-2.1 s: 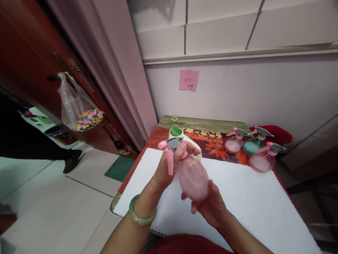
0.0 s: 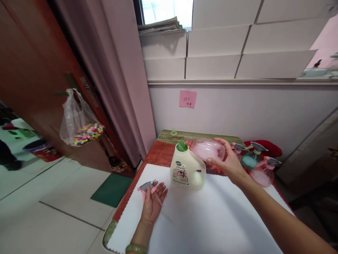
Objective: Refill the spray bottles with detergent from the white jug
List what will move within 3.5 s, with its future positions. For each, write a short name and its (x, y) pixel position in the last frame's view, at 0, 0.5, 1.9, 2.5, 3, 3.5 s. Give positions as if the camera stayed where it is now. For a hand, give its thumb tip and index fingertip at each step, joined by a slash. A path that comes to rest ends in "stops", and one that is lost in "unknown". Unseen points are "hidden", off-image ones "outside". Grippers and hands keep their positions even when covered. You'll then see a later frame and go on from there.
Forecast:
pink translucent bottle: (208, 150) (205, 149) (203, 138) (197, 133) (191, 129) (189, 130)
right hand: (206, 159)/(214, 140) (204, 157)/(210, 138) (203, 148)/(202, 124) (199, 143)/(194, 119) (194, 140)/(186, 113) (192, 140)/(183, 114)

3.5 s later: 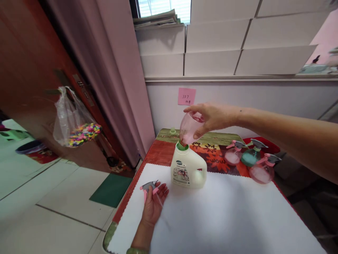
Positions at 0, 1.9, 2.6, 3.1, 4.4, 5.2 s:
pink translucent bottle: (190, 128) (221, 155) (221, 200) (213, 194) (212, 202) (206, 209)
pink and grey spray head: (149, 187) (135, 180) (149, 158) (171, 168) (172, 171) (170, 171)
left hand: (152, 185)/(159, 184) (137, 175)/(145, 173) (151, 150)/(163, 153) (175, 163)/(191, 166) (181, 170)/(192, 171) (179, 171)/(192, 176)
right hand: (194, 138)/(184, 111) (226, 158)/(220, 145) (232, 217)/(224, 183) (204, 210)/(227, 188) (233, 227)/(218, 179) (210, 226)/(203, 192)

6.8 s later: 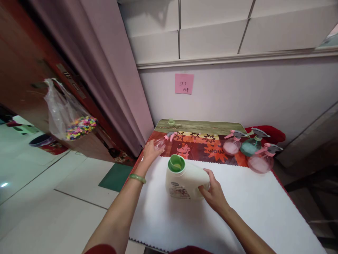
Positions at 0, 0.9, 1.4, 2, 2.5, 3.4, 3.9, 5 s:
pink translucent bottle: (159, 144) (166, 140) (164, 142) stops
pink and grey spray head: (170, 137) (180, 141) (180, 141) hidden hidden hidden hidden hidden
pink translucent bottle: (260, 162) (262, 159) (259, 164) hidden outside outside outside (217, 183)
pink and grey spray head: (271, 149) (271, 146) (284, 154) hidden hidden hidden outside (141, 207)
left hand: (163, 150)/(156, 141) (167, 145)/(164, 132) (128, 157)/(120, 150) (198, 217)/(211, 222) (182, 244)/(192, 239) (185, 243)/(192, 242) (156, 213)/(166, 214) (149, 194)/(150, 197)
right hand: (199, 185)/(199, 173) (251, 157)/(276, 160) (246, 166)/(273, 160) outside/(191, 218) (214, 230)/outside (219, 243)/(186, 233) outside/(213, 219) (218, 183)/(219, 152)

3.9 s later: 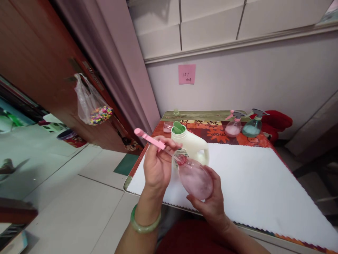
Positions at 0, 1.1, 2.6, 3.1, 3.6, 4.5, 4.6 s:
pink translucent bottle: (195, 179) (200, 125) (191, 115) (186, 110) (183, 109) (178, 107) (179, 106)
pink and grey spray head: (152, 140) (149, 164) stops
left hand: (158, 138)/(166, 143) (156, 165)/(157, 165) stops
right hand: (188, 193)/(206, 168) (209, 137)/(209, 113) (207, 124)/(190, 105) (196, 114)/(184, 98) (184, 71)/(190, 78) (180, 105)/(179, 95) (184, 110)/(177, 99)

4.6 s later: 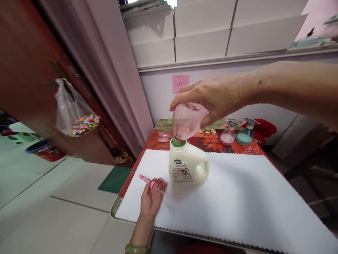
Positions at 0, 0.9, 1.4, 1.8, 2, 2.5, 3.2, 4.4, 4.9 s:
pink translucent bottle: (187, 121) (220, 196) (207, 195) (196, 195) (195, 195) (194, 203) (189, 211) (163, 142) (162, 144)
pink and grey spray head: (148, 181) (127, 166) (147, 165) (156, 169) (157, 169) (160, 172) (158, 179) (181, 142) (180, 145)
left hand: (152, 181)/(154, 180) (133, 164)/(140, 165) (153, 165)/(160, 167) (161, 171)/(169, 173) (163, 171)/(171, 173) (168, 175)/(175, 182) (163, 181)/(170, 189) (168, 145)/(169, 140) unknown
right hand: (189, 123)/(180, 111) (226, 208)/(225, 178) (209, 214)/(212, 179) (193, 214)/(205, 187) (193, 210)/(204, 190) (206, 193)/(186, 196) (200, 188)/(176, 230) unknown

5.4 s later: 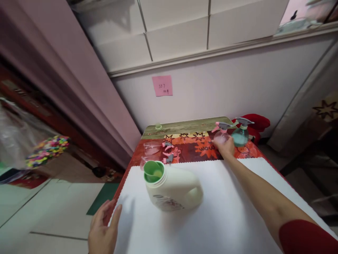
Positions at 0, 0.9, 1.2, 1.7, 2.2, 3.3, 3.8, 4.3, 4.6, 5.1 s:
pink translucent bottle: (219, 157) outside outside outside outside outside outside (212, 226) (215, 184) (194, 169)
pink and grey spray head: (214, 141) outside outside outside outside hidden hidden outside (82, 241) (123, 224)

